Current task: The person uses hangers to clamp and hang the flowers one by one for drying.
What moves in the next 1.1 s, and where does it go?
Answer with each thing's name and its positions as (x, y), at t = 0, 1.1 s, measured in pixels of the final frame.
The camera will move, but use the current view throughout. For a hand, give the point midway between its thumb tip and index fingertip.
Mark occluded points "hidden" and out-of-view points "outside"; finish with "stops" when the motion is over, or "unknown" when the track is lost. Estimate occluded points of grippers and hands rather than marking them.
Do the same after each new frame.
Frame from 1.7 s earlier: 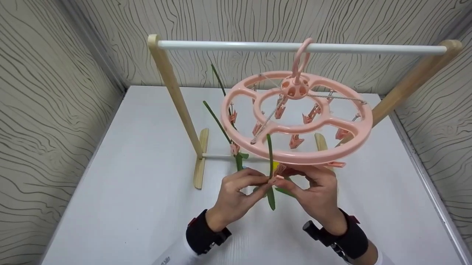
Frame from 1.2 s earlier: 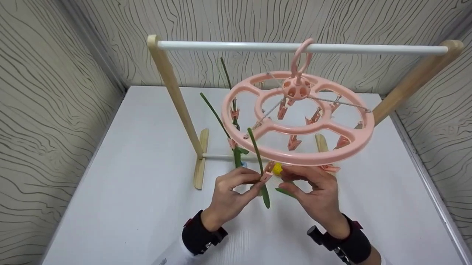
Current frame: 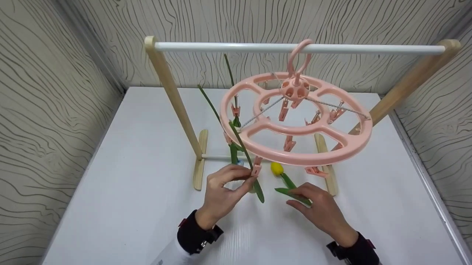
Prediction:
right hand: (294, 206) (316, 213)

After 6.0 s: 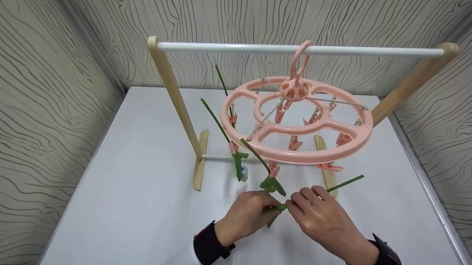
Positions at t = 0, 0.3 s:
yellow tulip with green stem: (285, 206) (289, 197)
right hand: (299, 208) (303, 217)

